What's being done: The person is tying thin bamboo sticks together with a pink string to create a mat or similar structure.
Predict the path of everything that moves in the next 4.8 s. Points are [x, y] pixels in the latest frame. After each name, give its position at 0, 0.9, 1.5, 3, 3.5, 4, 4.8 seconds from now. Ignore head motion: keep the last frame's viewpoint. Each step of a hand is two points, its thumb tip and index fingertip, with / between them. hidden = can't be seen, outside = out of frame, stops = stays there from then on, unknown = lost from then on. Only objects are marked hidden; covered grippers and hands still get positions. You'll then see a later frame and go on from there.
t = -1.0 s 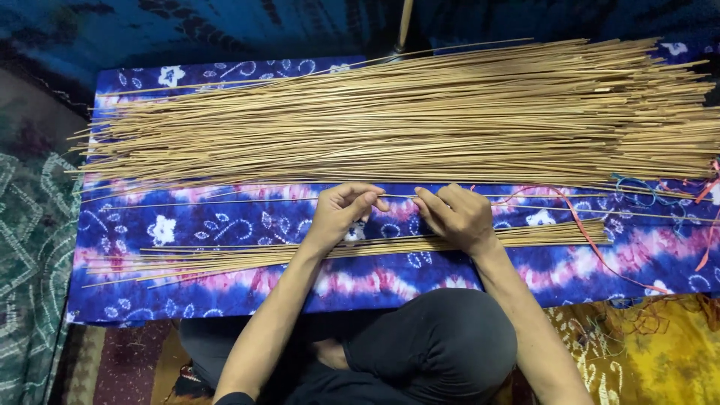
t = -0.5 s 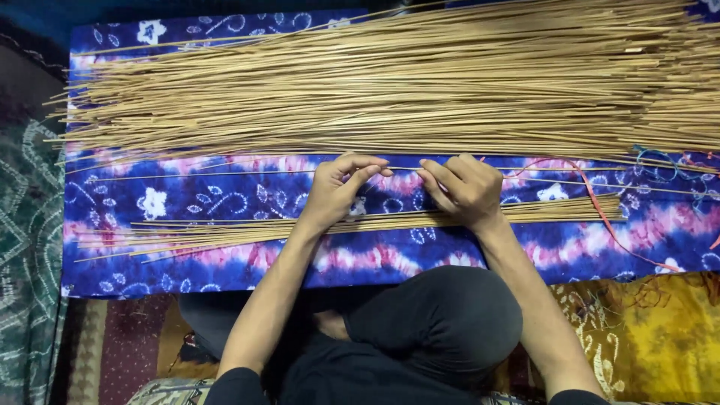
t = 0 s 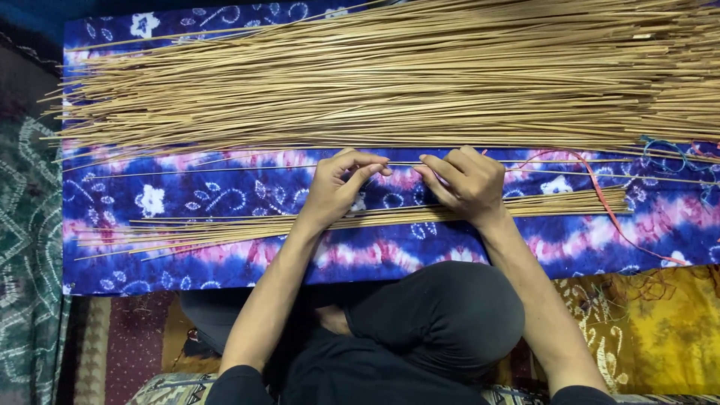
thin bamboo stick: [562, 173] [559, 172] [559, 172] [527, 164] [478, 154] [436, 162] [394, 165]
right hand: [422, 163]/[424, 158] [420, 166]/[422, 161] [420, 166]/[422, 163] [419, 157]/[414, 145] [425, 154]/[417, 137] [416, 160]/[409, 144] [418, 160]/[409, 143]

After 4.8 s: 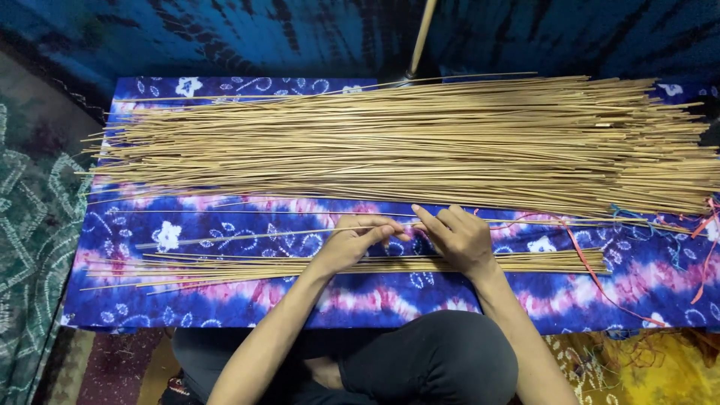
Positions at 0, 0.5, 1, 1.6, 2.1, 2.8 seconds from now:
thin bamboo stick: [399, 225] [377, 219] [346, 225] [335, 232] [306, 196] [293, 217]
left hand: [395, 229]/[404, 227] [381, 218]/[391, 219] [392, 224]/[402, 225] [398, 229]/[409, 230] [362, 200]/[374, 200] [383, 218]/[395, 218]
right hand: [421, 221]/[413, 207] [421, 220]/[417, 204] [417, 223]/[409, 209] [421, 221]/[412, 208] [429, 217]/[424, 200] [424, 217]/[429, 204]

